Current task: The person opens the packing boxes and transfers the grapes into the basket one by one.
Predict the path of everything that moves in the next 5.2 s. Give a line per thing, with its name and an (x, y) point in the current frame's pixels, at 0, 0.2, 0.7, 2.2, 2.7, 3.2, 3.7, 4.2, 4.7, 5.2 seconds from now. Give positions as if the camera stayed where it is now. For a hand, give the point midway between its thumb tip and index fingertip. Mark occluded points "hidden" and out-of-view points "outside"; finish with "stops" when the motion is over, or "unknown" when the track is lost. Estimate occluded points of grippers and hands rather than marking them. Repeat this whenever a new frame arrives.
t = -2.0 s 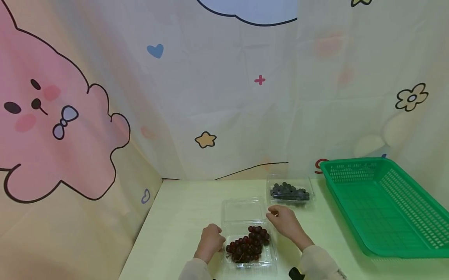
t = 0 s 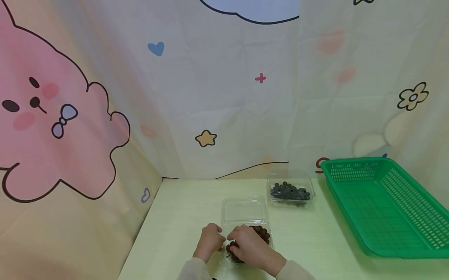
bunch of red grapes: (251, 240) (251, 240) (251, 240) (254, 239) (254, 238) (251, 241) (246, 245) (243, 244) (243, 236) (245, 229)
right hand: (231, 238) (231, 239) (231, 242) (230, 246) (230, 247) (230, 242) (233, 234) (237, 227) (244, 215) (249, 207)

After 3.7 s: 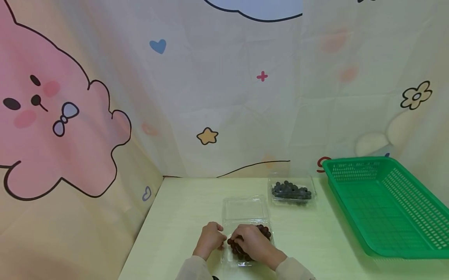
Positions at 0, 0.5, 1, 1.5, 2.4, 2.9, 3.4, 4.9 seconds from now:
bunch of red grapes: (248, 243) (246, 242) (249, 233) (253, 226) (258, 212) (264, 207) (273, 202) (321, 191)
right hand: (234, 233) (238, 226) (245, 214) (250, 206) (257, 192) (262, 187) (271, 182) (323, 169)

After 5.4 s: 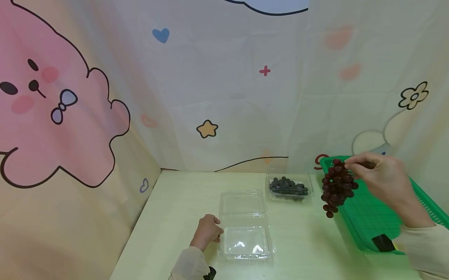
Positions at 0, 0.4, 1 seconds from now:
bunch of red grapes: (338, 187) (350, 186) (368, 187)
right hand: (341, 164) (354, 163) (374, 163)

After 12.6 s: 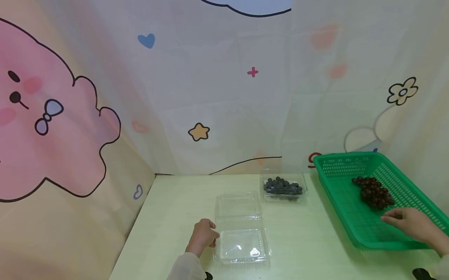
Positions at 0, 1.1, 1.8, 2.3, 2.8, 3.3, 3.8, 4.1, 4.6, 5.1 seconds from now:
clear plastic clamshell box: (240, 226) (240, 226) (240, 226) (240, 227) (237, 226) (226, 222) (213, 215) (207, 210) (200, 205) (194, 202)
left hand: (220, 226) (220, 226) (221, 226) (221, 225) (217, 223) (207, 217) (195, 210) (188, 206) (182, 201) (176, 197)
right hand: (371, 213) (352, 225) (345, 226) stops

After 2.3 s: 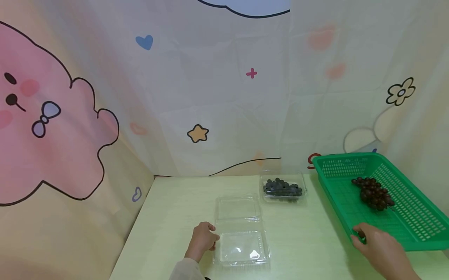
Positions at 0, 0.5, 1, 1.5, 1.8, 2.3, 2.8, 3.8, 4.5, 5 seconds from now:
clear plastic clamshell box: (239, 229) (237, 228) (226, 224) (213, 218) (206, 212) (199, 207) (193, 204) (187, 203) stops
left hand: (220, 227) (217, 225) (207, 219) (194, 212) (187, 209) (181, 203) (175, 199) (171, 199) (171, 201) (168, 197)

